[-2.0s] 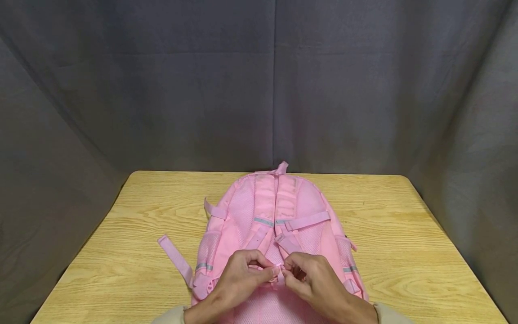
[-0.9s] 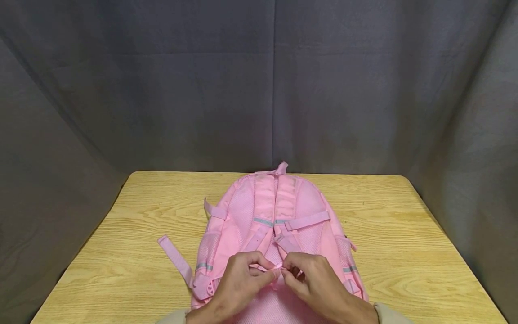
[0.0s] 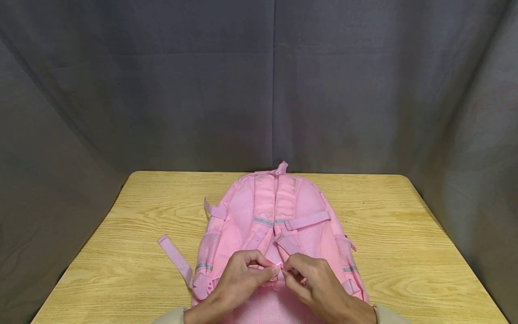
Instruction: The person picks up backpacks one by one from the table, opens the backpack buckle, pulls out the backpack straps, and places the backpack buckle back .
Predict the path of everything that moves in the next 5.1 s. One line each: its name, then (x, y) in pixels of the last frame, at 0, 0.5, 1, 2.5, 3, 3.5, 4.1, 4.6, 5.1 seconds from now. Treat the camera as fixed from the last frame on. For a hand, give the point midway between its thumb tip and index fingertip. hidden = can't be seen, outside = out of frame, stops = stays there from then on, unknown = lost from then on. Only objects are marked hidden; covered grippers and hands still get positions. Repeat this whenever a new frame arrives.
small pink plastic strap buckle: (276, 271) (275, 271) (276, 269) (276, 277) (278, 281) (280, 284) (279, 284) (269, 269) (260, 261)
pink backpack chest strap: (282, 274) (282, 274) (286, 273) (287, 278) (291, 273) (294, 272) (296, 268) (297, 263) (297, 263)
left hand: (277, 263) (276, 263) (275, 264) (276, 270) (277, 274) (279, 276) (278, 276) (270, 267) (265, 258)
right hand: (285, 268) (284, 267) (291, 256) (286, 265) (290, 262) (293, 258) (294, 255) stops

